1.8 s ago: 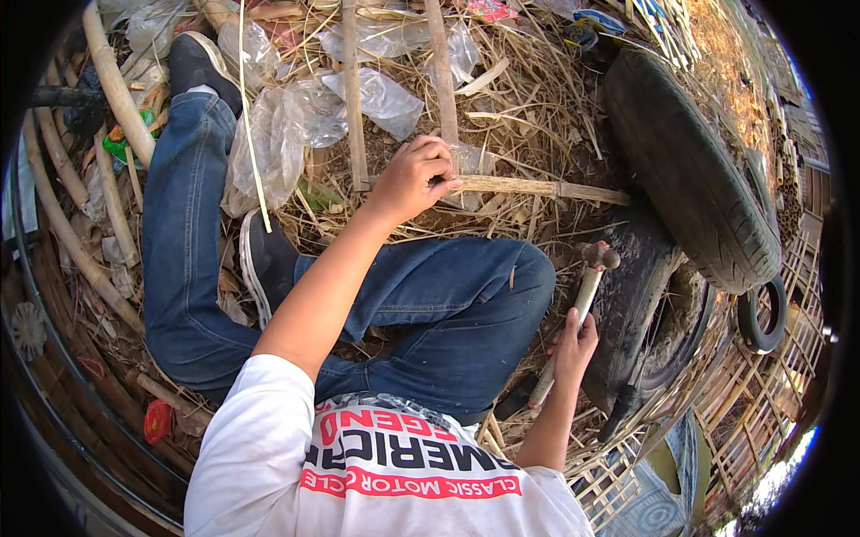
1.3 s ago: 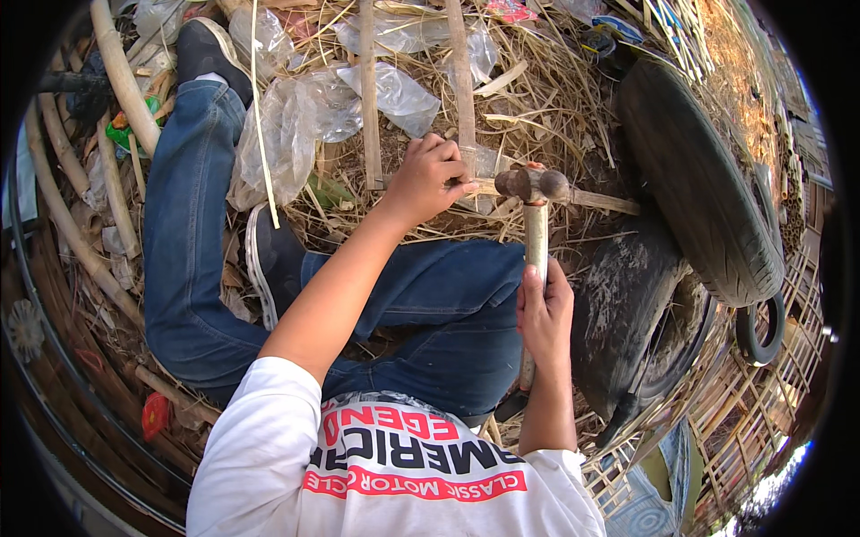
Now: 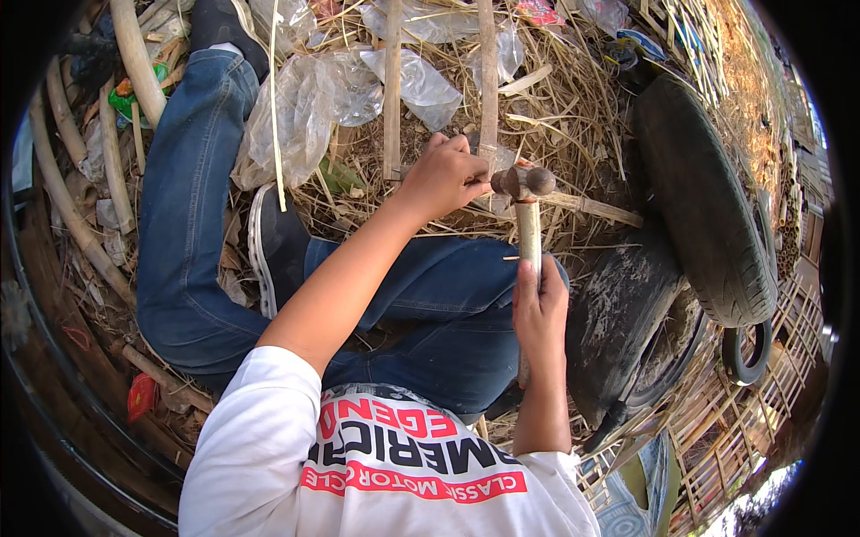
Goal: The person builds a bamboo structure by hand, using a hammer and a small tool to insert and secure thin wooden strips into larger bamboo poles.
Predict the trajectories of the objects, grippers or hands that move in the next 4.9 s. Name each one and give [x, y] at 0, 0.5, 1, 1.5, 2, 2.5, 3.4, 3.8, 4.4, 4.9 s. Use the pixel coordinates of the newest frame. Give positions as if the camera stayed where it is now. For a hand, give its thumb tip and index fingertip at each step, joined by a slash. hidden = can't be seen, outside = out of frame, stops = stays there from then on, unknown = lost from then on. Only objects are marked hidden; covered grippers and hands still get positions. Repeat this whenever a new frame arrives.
ball-peen hammer with wooden handle: [529, 242] [541, 248] [539, 234] [531, 237] [548, 241] [542, 243] [530, 237] [531, 237] [539, 246] [545, 251]
left hand: [490, 189]/[477, 182] [490, 190]/[488, 176] [492, 197]/[486, 174] [493, 199]/[486, 176] [490, 200]/[491, 172] [483, 194]/[491, 173] [475, 193]/[482, 173] [476, 192]/[486, 172] [480, 193]/[487, 171] [480, 195]/[493, 169]

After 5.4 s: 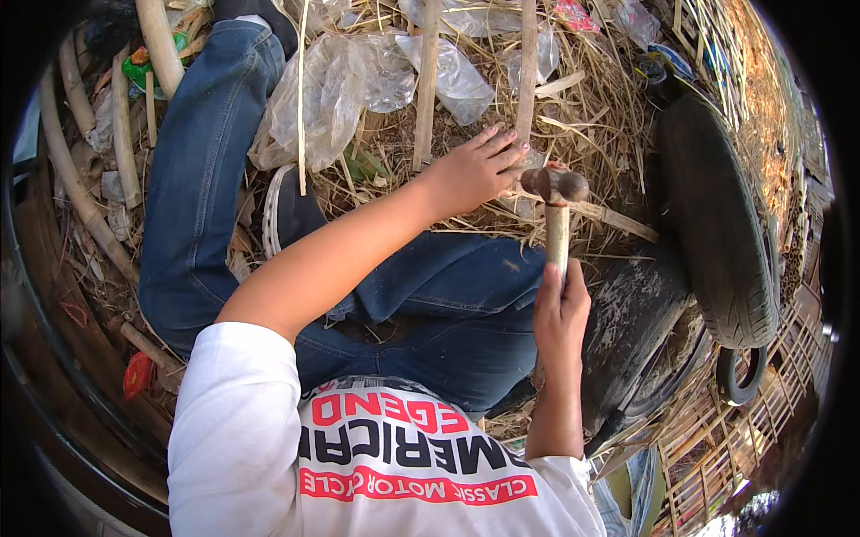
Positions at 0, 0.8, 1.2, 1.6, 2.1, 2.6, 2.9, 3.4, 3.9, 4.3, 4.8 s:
ball-peen hammer with wooden handle: [558, 243] [548, 241] [560, 242] [569, 241] [571, 247] [560, 244] [567, 242] [564, 251] [581, 245] [557, 235] [569, 242]
right hand: [550, 261]/[547, 274] [548, 265]/[545, 277] [556, 259]/[545, 279] [559, 257]/[549, 274] [562, 263]/[554, 281] [560, 256]/[552, 272] [564, 256]/[552, 277] [559, 264]/[546, 285] [570, 258]/[557, 279] [554, 252]/[545, 273] [565, 257]/[551, 278]

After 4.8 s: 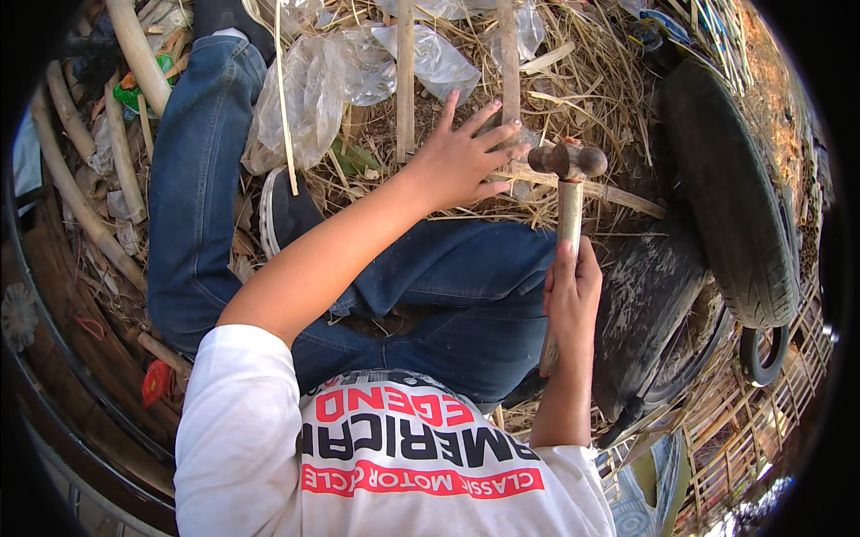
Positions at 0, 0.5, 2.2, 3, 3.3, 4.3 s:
ball-peen hammer with wooden handle: [570, 222] [570, 232] [571, 233] [584, 229] [569, 254] [563, 231]
left hand: [503, 187]/[517, 148] [482, 154]/[514, 141] [536, 130]/[551, 104] [528, 127]/[551, 105] [544, 122]/[548, 99] [518, 186]/[529, 138]
right hand: [566, 238]/[554, 261] [566, 247]/[554, 267] [561, 247]/[556, 266] [576, 248]/[565, 266] [567, 269]/[553, 287] [559, 247]/[547, 267]

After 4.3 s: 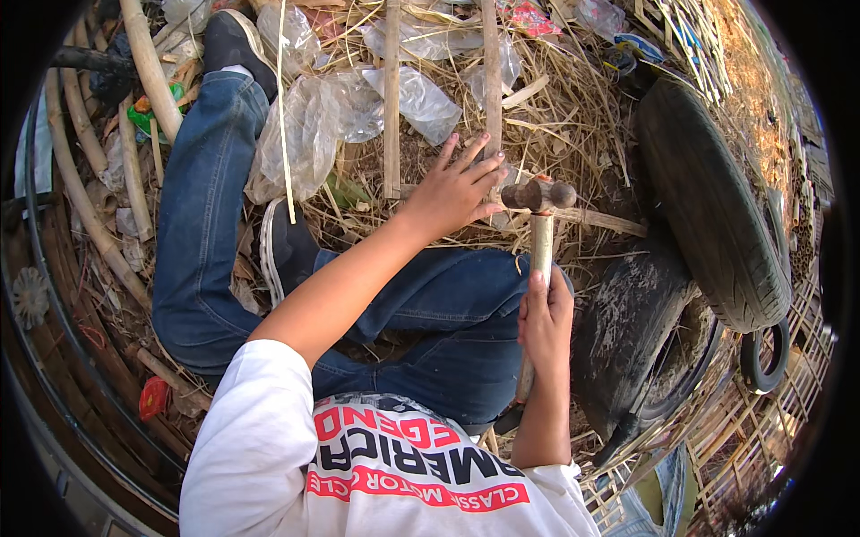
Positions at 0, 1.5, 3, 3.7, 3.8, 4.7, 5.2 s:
ball-peen hammer with wooden handle: [540, 254] [541, 249] [542, 250] [533, 244] [562, 255] [537, 246] [543, 253]
left hand: [499, 215]/[509, 169] [495, 212]/[502, 179] [499, 213]/[496, 185] stops

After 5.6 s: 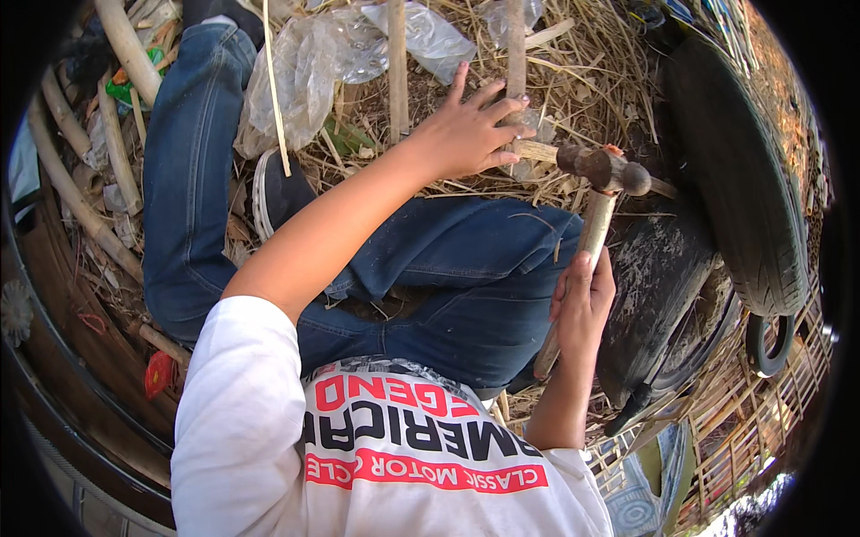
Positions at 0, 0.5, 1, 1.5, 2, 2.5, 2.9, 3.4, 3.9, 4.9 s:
ball-peen hammer with wooden handle: [594, 234] [584, 279] [600, 268] [595, 255] [603, 279] [546, 204] [537, 177] [542, 174] [551, 168] [541, 166]
flat bamboo slat: [516, 32] [516, 32] [516, 32] [514, 12] [319, 12] [244, 69] [228, 85] [231, 98] [230, 113] [298, 74]
left hand: [516, 160]/[529, 131] [503, 169]/[502, 117] [500, 147]/[507, 115] [531, 89]/[508, 73] [519, 84]/[464, 10] [449, 101]/[442, 100] [444, 104]/[438, 105] [439, 102]/[431, 105] [432, 105]/[427, 107] [454, 125]/[408, 82]
right hand: [585, 248]/[570, 264] [575, 287]/[564, 300] [591, 277]/[576, 292] [585, 270]/[571, 284] [588, 294]/[574, 304] [538, 222]/[534, 228] [530, 194]/[537, 202] [534, 184]/[541, 193] [542, 177]/[544, 187] [537, 173]/[524, 182]

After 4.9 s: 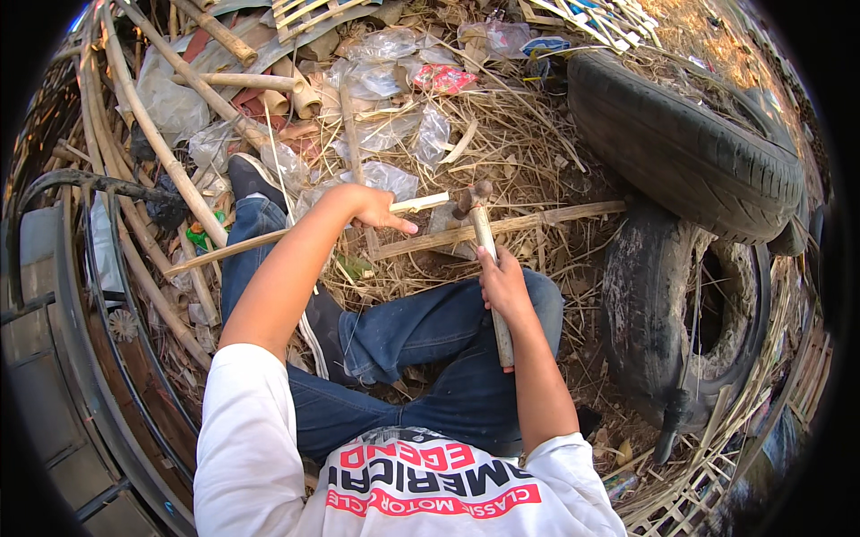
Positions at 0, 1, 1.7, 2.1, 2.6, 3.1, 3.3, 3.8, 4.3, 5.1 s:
ball-peen hammer with wooden handle: [485, 242] [513, 261] [537, 284] [533, 310] [522, 313] [601, 311] [598, 305] [771, 373] [781, 431] [683, 345]
flat bamboo slat: [309, 227] [335, 239] [322, 269] [318, 279] [305, 252] [320, 84] [359, 98] [454, 146] [472, 164] [424, 137]
left hand: [412, 237]/[384, 218] [397, 234]/[376, 224] [368, 261]/[360, 250] [359, 278]/[353, 266] [349, 262]/[324, 254] [356, 55]/[308, 78] [398, 79]/[355, 94] [502, 164]/[458, 168] [525, 178]/[495, 179] [475, 139]/[437, 167]
right hand: [480, 248]/[482, 259] [503, 278]/[496, 292] [519, 309]/[512, 317] [517, 333]/[496, 338] [513, 339]/[499, 346] [590, 341]/[565, 340] [592, 335]/[569, 338] [735, 467]/[696, 387] [729, 506]/[701, 428] [672, 431]/[636, 386]

